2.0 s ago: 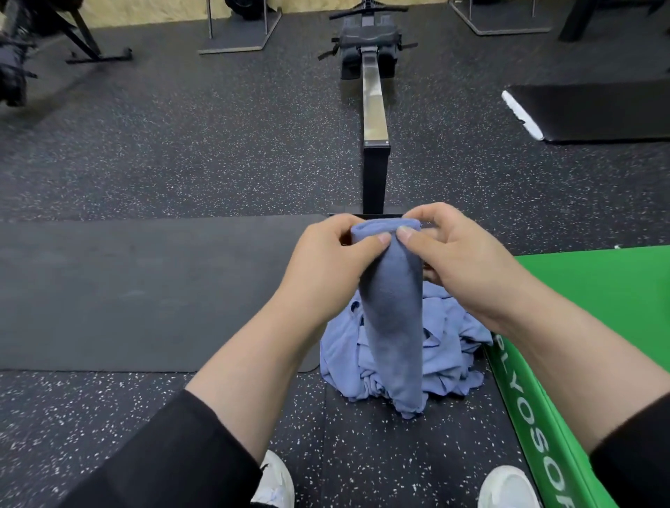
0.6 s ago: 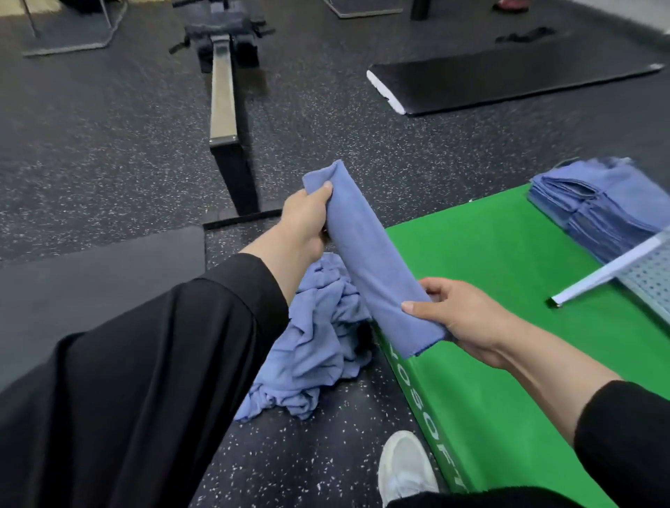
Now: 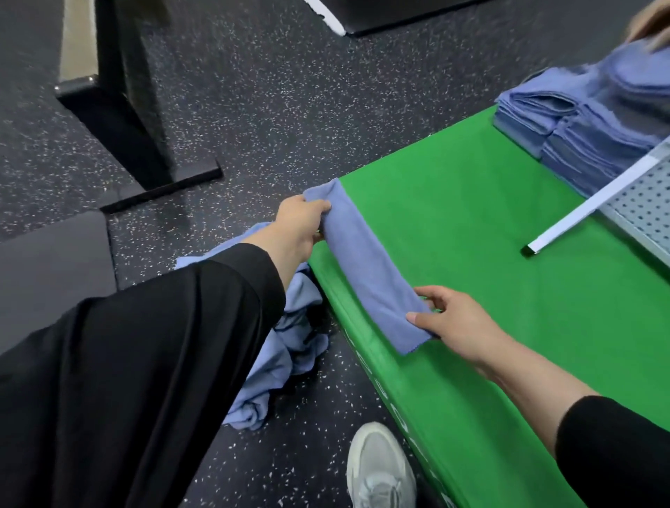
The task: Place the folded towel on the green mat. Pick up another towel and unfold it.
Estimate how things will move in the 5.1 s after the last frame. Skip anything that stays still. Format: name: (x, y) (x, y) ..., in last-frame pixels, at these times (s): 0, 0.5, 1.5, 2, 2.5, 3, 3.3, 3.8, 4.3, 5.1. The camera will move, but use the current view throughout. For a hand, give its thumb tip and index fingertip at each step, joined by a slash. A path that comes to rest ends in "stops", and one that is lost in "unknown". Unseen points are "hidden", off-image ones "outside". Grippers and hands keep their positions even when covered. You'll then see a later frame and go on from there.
blue towel: (368, 268) (367, 272) (236, 271) stops
blue towel: hidden hidden (190, 341) (172, 340) outside outside outside outside outside outside
left hand: (334, 208)/(328, 203) (364, 281)/(352, 253) (120, 330)/(126, 339) (124, 314)/(131, 315) outside outside outside outside outside unknown
right hand: (406, 319)/(410, 296) (395, 333)/(396, 321) (233, 309)/(240, 287) (203, 271)/(196, 282) outside outside outside outside outside outside

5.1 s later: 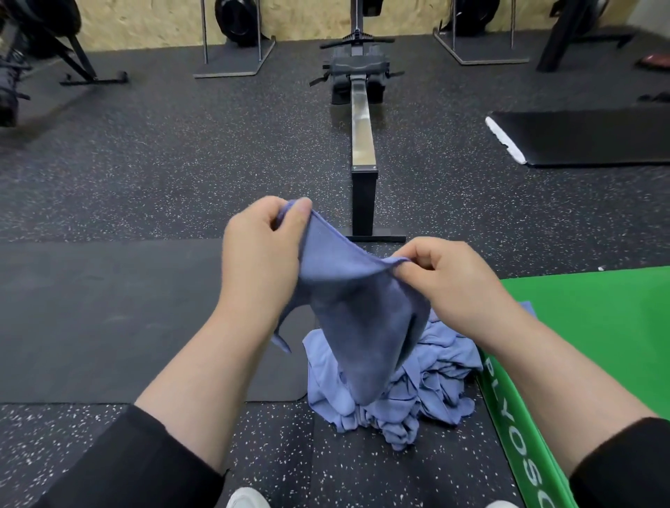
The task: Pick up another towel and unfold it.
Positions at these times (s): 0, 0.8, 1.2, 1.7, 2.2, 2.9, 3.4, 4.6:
blue towel: (358, 304) (385, 314) (385, 318) (370, 318) (384, 338) (377, 326) (366, 305) (396, 312)
left hand: (299, 198)/(287, 234) (352, 229)/(349, 251) (363, 246)/(362, 209) (303, 221)/(303, 242) (380, 267)/(372, 279) (354, 256)/(350, 271) (329, 247)/(338, 244) (402, 292)/(396, 323)
right hand: (393, 266)/(389, 277) (386, 265)/(393, 283) (391, 257)/(380, 267) (386, 274)/(404, 289) (385, 274)/(382, 279) (385, 277)/(397, 286) (407, 257)/(424, 282) (402, 274)/(399, 290)

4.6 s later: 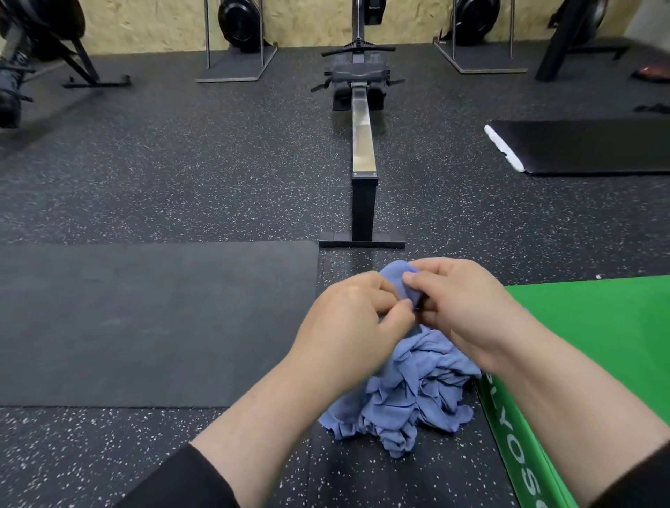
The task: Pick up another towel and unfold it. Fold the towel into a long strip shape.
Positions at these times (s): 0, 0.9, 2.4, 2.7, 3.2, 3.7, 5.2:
blue towel: (396, 319) (367, 361) (378, 318) (381, 323) (377, 317) (326, 356) (362, 308)
left hand: (402, 300)/(396, 331) (352, 327)/(342, 332) (250, 263)/(259, 272) (253, 259)/(256, 270) (270, 241)/(280, 252) (383, 264)/(381, 275) (236, 254)/(246, 265)
right hand: (402, 281)/(398, 298) (454, 277)/(425, 287) (515, 257)/(509, 262) (524, 251)/(520, 255) (505, 269)/(498, 271) (362, 305)/(357, 281) (487, 253)/(478, 264)

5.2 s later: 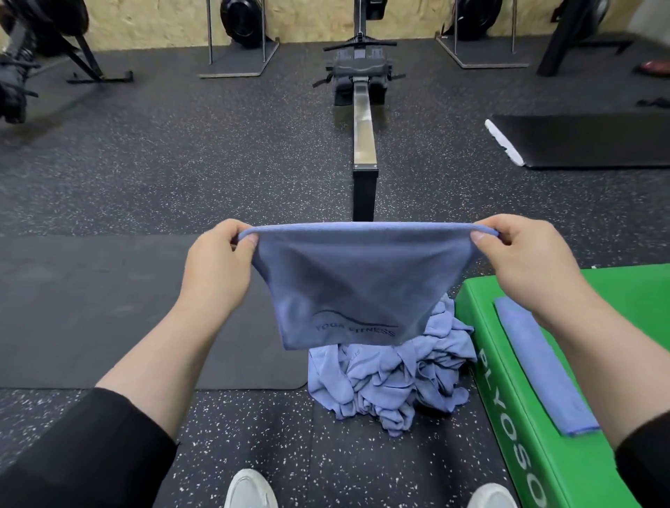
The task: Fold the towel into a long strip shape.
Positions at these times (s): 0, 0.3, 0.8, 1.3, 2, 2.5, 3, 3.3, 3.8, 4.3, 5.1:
blue towel: (361, 283) (366, 273) (371, 311) (376, 299) (383, 292) (379, 314) (368, 294) (368, 292) (377, 294) (371, 305) (373, 275)
left hand: (245, 233)/(254, 244) (260, 231)/(264, 247) (307, 231)/(307, 250) (374, 257)/(375, 265) (337, 270)/(353, 259) (355, 297)/(345, 300) (332, 267)/(307, 271) (332, 255)/(322, 242) (357, 262)/(349, 254) (349, 256)/(340, 269) (350, 245)/(384, 251)
right hand: (478, 232)/(469, 243) (480, 231)/(471, 243) (444, 252)/(433, 267) (387, 258)/(375, 280) (393, 258)/(373, 259) (402, 266)/(387, 273) (417, 256)/(407, 262) (419, 248)/(409, 256) (412, 241)/(401, 242) (393, 260)/(383, 264) (379, 264)/(367, 254)

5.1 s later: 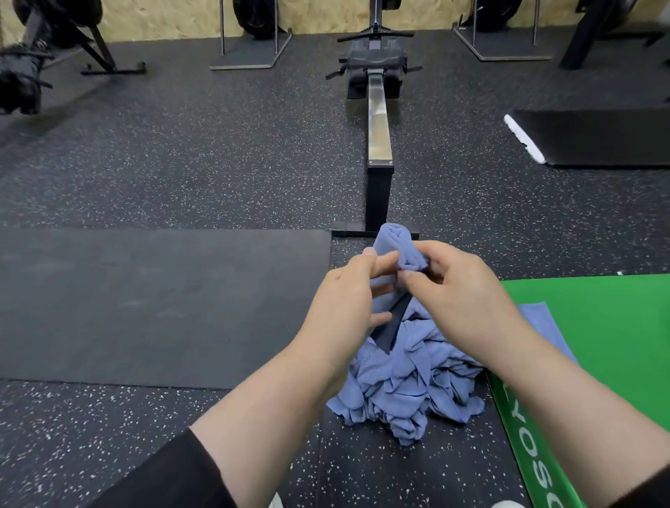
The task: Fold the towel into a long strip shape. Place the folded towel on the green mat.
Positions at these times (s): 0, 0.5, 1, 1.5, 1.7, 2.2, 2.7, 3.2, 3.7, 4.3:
blue towel: (396, 285) (389, 314) (378, 292) (378, 296) (375, 291) (448, 274) (650, 332) (613, 370) (601, 379) (601, 361)
left hand: (371, 252)/(409, 259) (391, 254)/(385, 262) (369, 230)/(370, 223) (364, 231)/(365, 233) (359, 233)/(358, 227) (433, 202)/(424, 198) (612, 265)/(598, 258) (574, 304)/(568, 281) (595, 341)/(598, 339) (508, 321)/(506, 321)
right hand: (402, 273)/(389, 261) (410, 261)/(402, 236) (379, 302)/(381, 292) (388, 277)/(387, 295) (373, 312)/(379, 303) (492, 345)/(485, 325) outside outside (643, 424)/(644, 415) (548, 351)/(543, 348)

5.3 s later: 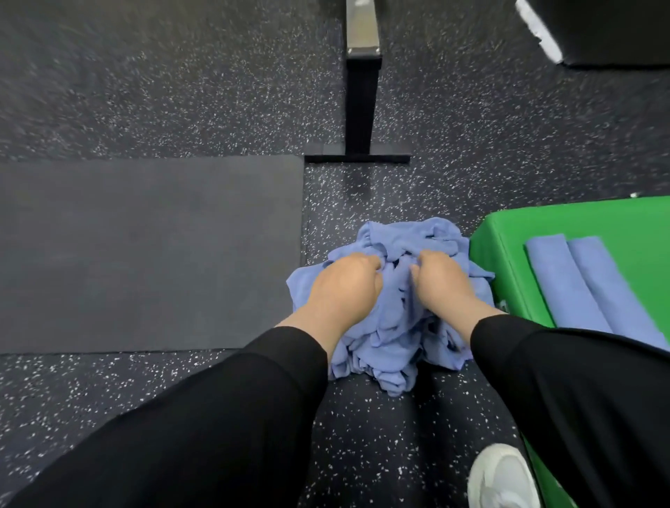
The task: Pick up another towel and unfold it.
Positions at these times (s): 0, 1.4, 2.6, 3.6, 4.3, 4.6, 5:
blue towel: (396, 288) (374, 324) (414, 339) (435, 306) (434, 307) (438, 302) (429, 310)
left hand: (370, 269)/(368, 277) (386, 114)/(395, 153) (435, 208)/(410, 217) (422, 229)/(408, 231) (417, 245)/(401, 245) (397, 264)/(395, 252) (424, 213)/(421, 230)
right hand: (419, 266)/(422, 267) (458, 120)/(470, 141) (429, 213)/(395, 183) (499, 185)/(480, 154) (485, 179)/(489, 196) (499, 172)/(500, 189) (491, 169)/(492, 182)

